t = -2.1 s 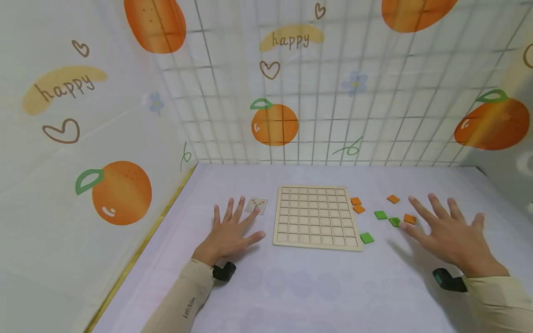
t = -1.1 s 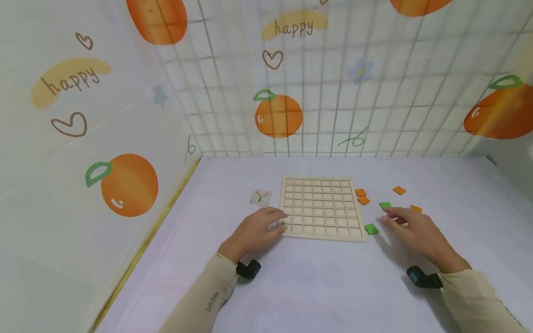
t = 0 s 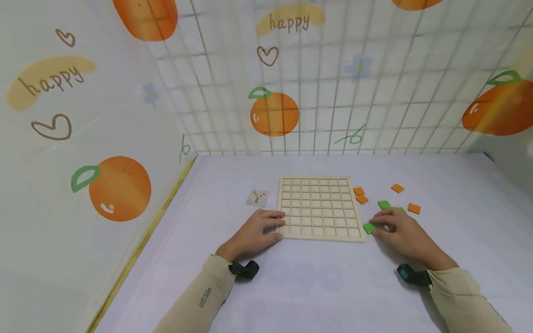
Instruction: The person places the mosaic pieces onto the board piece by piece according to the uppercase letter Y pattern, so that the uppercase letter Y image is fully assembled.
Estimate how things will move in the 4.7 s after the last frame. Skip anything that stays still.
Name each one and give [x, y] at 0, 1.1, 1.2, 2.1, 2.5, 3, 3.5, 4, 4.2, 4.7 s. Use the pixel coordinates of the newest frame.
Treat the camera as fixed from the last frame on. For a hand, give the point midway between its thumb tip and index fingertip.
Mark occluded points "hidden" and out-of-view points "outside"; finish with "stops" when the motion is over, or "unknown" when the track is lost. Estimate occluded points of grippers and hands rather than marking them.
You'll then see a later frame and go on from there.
green square mosaic tile: [369, 228] [371, 225] [373, 223] [354, 212] [343, 209] [324, 207] [321, 213] [319, 216] [319, 218] [317, 220]
right hand: [368, 225] [372, 223] [372, 220] [352, 210] [341, 207] [321, 207] [320, 212] [318, 217] stops

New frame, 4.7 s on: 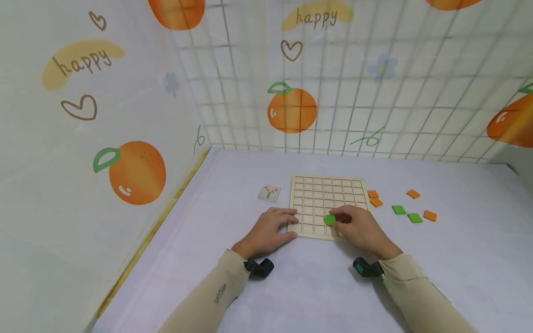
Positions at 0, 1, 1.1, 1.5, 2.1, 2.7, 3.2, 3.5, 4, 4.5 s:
right hand: [330, 220] [331, 218] [331, 219] [331, 219] [331, 220] [354, 209] [403, 202] [420, 205] [421, 213] [413, 217]

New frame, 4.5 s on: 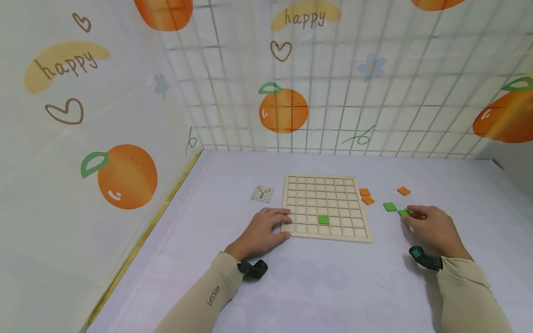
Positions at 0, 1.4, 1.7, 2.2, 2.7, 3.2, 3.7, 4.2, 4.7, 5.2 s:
green square mosaic tile: [404, 213] [404, 207] [406, 203] [395, 201] [379, 199] [372, 199] [369, 200] [361, 198] [353, 197] [342, 197]
right hand: [403, 214] [404, 207] [404, 203] [394, 198] [377, 197] [370, 197] [365, 197] [357, 196] [351, 196] [341, 196]

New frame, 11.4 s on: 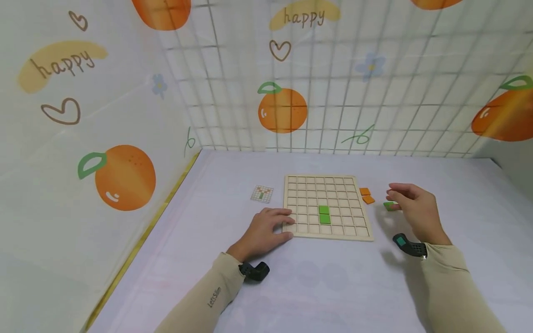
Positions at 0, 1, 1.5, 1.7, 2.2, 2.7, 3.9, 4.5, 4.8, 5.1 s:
right hand: [387, 188] [392, 201] [388, 206] [389, 206] [387, 207] [387, 207] [394, 198] [390, 196] [388, 195] [383, 195]

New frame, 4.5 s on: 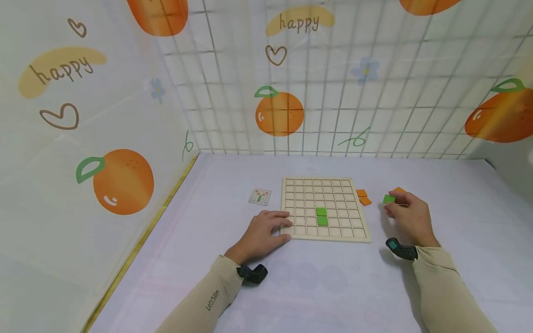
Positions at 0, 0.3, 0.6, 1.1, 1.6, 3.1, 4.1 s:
green square mosaic tile: [389, 199] [387, 198] [382, 197] [377, 199] [367, 199] [329, 195] [326, 197]
right hand: [386, 198] [384, 196] [380, 196] [374, 197] [365, 196] [327, 194] [324, 196]

